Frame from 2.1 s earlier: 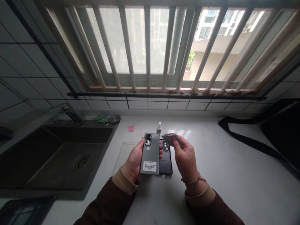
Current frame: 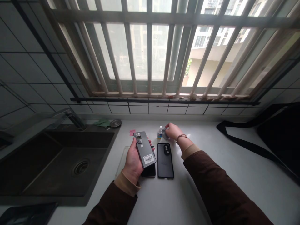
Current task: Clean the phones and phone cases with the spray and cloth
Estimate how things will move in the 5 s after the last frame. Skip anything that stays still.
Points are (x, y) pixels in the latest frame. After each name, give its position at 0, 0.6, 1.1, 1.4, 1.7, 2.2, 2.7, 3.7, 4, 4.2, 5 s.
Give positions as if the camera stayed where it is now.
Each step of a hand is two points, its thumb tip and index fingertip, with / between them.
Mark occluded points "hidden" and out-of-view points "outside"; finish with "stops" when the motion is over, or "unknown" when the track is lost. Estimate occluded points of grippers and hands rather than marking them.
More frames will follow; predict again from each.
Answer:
grey phone with barcode sticker: (145, 149) (148, 151) (156, 158) (161, 156) (173, 157) (185, 158) (184, 159) (182, 160) stops
smaller phone with light-coloured edge: (149, 170) (149, 170) (149, 170) (149, 170) (149, 170) (149, 170) (149, 170) (149, 170) (149, 170) (146, 157) (142, 153)
clear phone case: (122, 161) (122, 161) (122, 161) (122, 161) (122, 161) (122, 161) (122, 161) (122, 161) (129, 163) (128, 163) (124, 152)
left hand: (137, 138)/(146, 137) (144, 138)/(149, 140) (157, 145)/(155, 146) (161, 148)/(160, 142) (164, 151)/(165, 145) (162, 149)/(163, 150) (162, 150)/(162, 152) (130, 142)/(129, 144) (136, 152)/(127, 148) (135, 153)/(126, 147) (123, 136)/(122, 136)
right hand: (167, 130)/(167, 128) (164, 131)/(163, 133) (157, 151)/(158, 158) (165, 149)/(167, 157) (176, 149)/(178, 156) (189, 153)/(190, 160) (190, 154)/(190, 159) (183, 146)/(183, 149) (156, 159)/(158, 158) (143, 168)/(149, 159) (145, 165)/(147, 153)

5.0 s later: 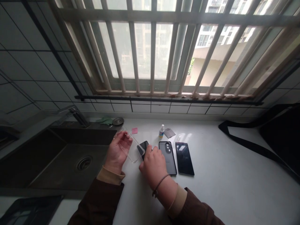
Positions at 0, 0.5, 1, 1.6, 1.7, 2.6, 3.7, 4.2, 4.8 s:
smaller phone with light-coloured edge: (144, 151) (157, 143) (148, 150) (148, 148) (148, 148) (144, 150) (139, 150) (139, 148) (142, 145)
clear phone case: (130, 146) (131, 146) (140, 149) (143, 152) (144, 152) (144, 152) (139, 151) (139, 149) (142, 146)
left hand: (125, 133)/(125, 133) (113, 131)/(124, 127) (125, 136)/(138, 132) (129, 137)/(141, 133) (129, 136)/(142, 133) (129, 137)/(140, 136) (124, 137)/(134, 134) (122, 137)/(131, 133) (124, 134)/(135, 130)
right hand: (146, 162)/(148, 151) (158, 153)/(163, 143) (153, 162)/(154, 153) (150, 163)/(156, 154) (150, 163)/(155, 153) (147, 164)/(150, 151) (154, 150)/(154, 176) (149, 156)/(144, 173) (145, 158)/(150, 172)

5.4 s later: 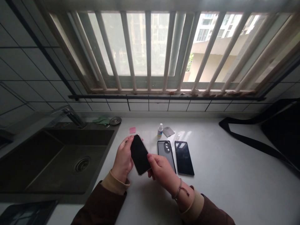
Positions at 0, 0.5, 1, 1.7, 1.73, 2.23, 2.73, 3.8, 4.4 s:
smaller phone with light-coloured edge: (140, 154) (142, 157) (141, 160) (142, 162) (141, 162) (146, 161) (146, 162) hidden hidden
clear phone case: (140, 156) (142, 158) (141, 161) (142, 163) (141, 163) (147, 162) (147, 163) hidden hidden
black-rimmed phone case: (166, 154) (166, 154) (166, 154) (163, 152) (163, 152) (161, 153) (159, 152) (147, 157) (144, 157)
left hand: (134, 136)/(136, 137) (146, 145)/(138, 140) (144, 148)/(137, 141) (146, 151)/(141, 142) (146, 151)/(141, 143) (149, 150)/(145, 144) (150, 151)/(146, 144) unknown
right hand: (148, 154)/(148, 170) (144, 161)/(149, 172) (152, 154)/(155, 157) (158, 155)/(166, 145) (158, 155)/(166, 145) (159, 155)/(167, 144) (159, 153)/(167, 142) (154, 152)/(154, 147) (176, 149)/(183, 145)

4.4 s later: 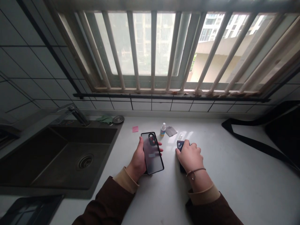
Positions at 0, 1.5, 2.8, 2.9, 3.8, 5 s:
grey phone with barcode sticker: (183, 155) (160, 162) (159, 163) (159, 164) (147, 147) (158, 159)
black-rimmed phone case: (152, 153) (155, 155) (159, 163) (160, 164) (148, 148) (158, 159)
left hand: (142, 136)/(157, 140) (153, 142)/(163, 144) (155, 143)/(165, 148) (156, 144)/(163, 150) (136, 137)/(145, 137) (154, 142)/(159, 147)
right hand: (179, 148)/(185, 145) (155, 152)/(157, 142) (168, 139)/(165, 152) (168, 140)/(164, 151) (158, 148)/(162, 165) unknown

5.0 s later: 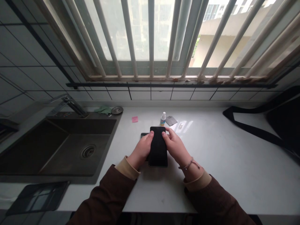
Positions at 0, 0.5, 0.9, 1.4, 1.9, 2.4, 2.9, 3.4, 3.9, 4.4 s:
grey phone with barcode sticker: (158, 146) (167, 146) (168, 147) stops
black-rimmed phone case: (158, 146) (167, 146) (168, 147) stops
small spray bottle: (163, 119) (163, 119) (163, 119) (163, 119) (162, 121) (151, 131) (151, 133) (153, 135) (153, 136) (144, 124)
small clear bottle cap: (181, 124) (181, 124) (181, 124) (181, 124) (181, 124) (181, 124) (178, 124) (161, 126) (156, 128) (145, 118)
left hand: (153, 131)/(159, 136) (152, 134)/(152, 136) (157, 139)/(158, 140) (165, 150)/(166, 146) (161, 143)/(163, 143) (154, 134)/(152, 128) (155, 135)/(153, 135) (156, 137)/(154, 136) (157, 138)/(155, 137) (146, 127)/(146, 126)

